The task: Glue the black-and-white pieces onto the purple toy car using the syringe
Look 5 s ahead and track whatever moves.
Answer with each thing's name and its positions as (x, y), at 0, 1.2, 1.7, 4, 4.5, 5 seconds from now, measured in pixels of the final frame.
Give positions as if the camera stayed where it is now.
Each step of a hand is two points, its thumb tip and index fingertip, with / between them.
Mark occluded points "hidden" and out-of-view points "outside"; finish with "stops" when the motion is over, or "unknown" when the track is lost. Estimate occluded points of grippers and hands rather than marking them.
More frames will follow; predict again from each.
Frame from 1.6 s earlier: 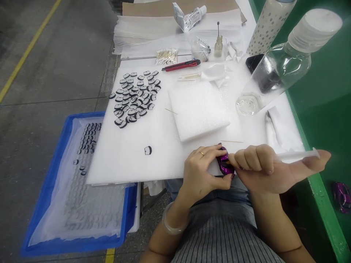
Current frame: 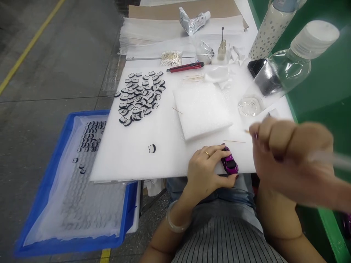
clear glue syringe: (307, 153) (231, 118) stops
clear plastic bottle with white cap: (281, 73) (281, 73) (281, 73) (346, 74) (303, 72) (275, 71)
white wiping tissue: (273, 115) (273, 115) (273, 115) (306, 110) outside hidden
small black-and-white piece: (152, 148) (152, 148) (152, 148) (169, 148) (213, 158) (207, 164)
left hand: (232, 172)/(230, 155) (229, 165)/(230, 152) (229, 165)/(229, 152) (169, 152)/(165, 146) (206, 159)/(213, 153) (204, 162)/(211, 156)
right hand: (262, 132)/(263, 157) (248, 157)/(256, 165) (241, 164)/(249, 171) (340, 90)/(332, 84) outside unknown

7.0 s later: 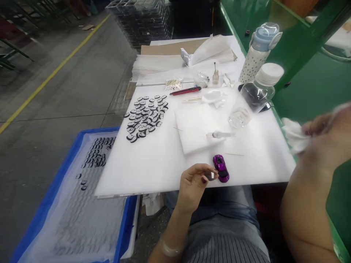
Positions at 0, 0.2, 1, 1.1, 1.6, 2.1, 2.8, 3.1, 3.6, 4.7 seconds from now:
clear plastic bottle with white cap: (254, 99) (254, 99) (301, 82) (307, 80) (245, 100) (249, 97) stops
white wiping tissue: (296, 135) (303, 72) (280, 112) (278, 115) (263, 72) (261, 151) (214, 179) (252, 172) (240, 175) (235, 172)
small black-and-white piece: (211, 175) hidden hidden hidden (211, 173) (202, 172) (205, 174) (217, 174) (223, 172) hidden
left hand: (213, 177)/(217, 171) (241, 210)/(254, 198) (286, 239)/(284, 219) (233, 193)/(233, 180) (207, 173)/(212, 167) (202, 170)/(208, 166) (206, 171)/(209, 166) (218, 177)/(219, 170) (226, 176)/(223, 167) (223, 179)/(224, 164)
right hand: outside/(333, 117) (298, 57)/(289, 61) unknown

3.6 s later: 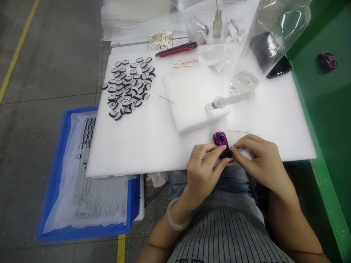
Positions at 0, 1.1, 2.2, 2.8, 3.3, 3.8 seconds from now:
purple toy car: (222, 145) (222, 145) (224, 143) (297, 143) outside outside
purple toy car: (327, 61) (327, 61) (327, 61) (327, 61) (306, 109) (219, 145)
clear glue syringe: (229, 101) (229, 101) (229, 101) (229, 101) (229, 101) (231, 109)
white wiping tissue: (243, 154) (239, 151) (284, 128) stops
left hand: (229, 155)/(226, 146) (224, 158)/(226, 143) (200, 174)/(203, 163) (192, 167)/(195, 162) (205, 151)/(209, 145) (221, 162)/(221, 144)
right hand: (234, 150)/(233, 152) (233, 154)/(233, 154) (227, 146)/(230, 123) outside (298, 118)/(313, 99) (213, 106)/(208, 101)

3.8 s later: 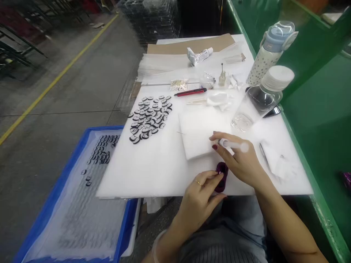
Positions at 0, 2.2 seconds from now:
purple toy car: (221, 177) (230, 180)
left hand: (222, 191)/(223, 174) (237, 185)/(229, 167)

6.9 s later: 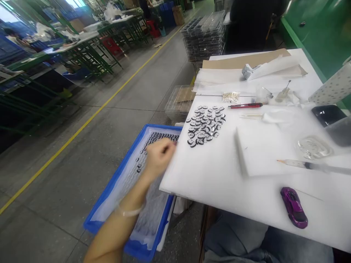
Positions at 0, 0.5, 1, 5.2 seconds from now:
left hand: (174, 145)/(169, 155) (220, 181)/(219, 166) (218, 182)/(223, 177) (305, 214)/(302, 206)

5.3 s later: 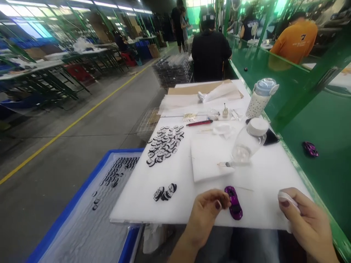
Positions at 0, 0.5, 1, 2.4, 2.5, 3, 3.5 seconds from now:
white wiping tissue: (287, 200) (226, 197) (223, 205) (252, 209) stops
small black-and-white piece: (224, 202) (220, 205) (215, 205) (239, 207) (238, 207) hidden hidden
left hand: (222, 200)/(227, 197) (219, 202)/(222, 197) (220, 203)/(221, 197) (236, 209)/(239, 201) (236, 209)/(239, 199) (231, 206)/(234, 195) (230, 205)/(233, 196)
right hand: (278, 197)/(278, 202) (233, 204)/(226, 202) (231, 211)/(226, 210) (246, 204)/(243, 202) (245, 205)/(242, 202) (244, 205)/(242, 205) (243, 206)/(246, 213)

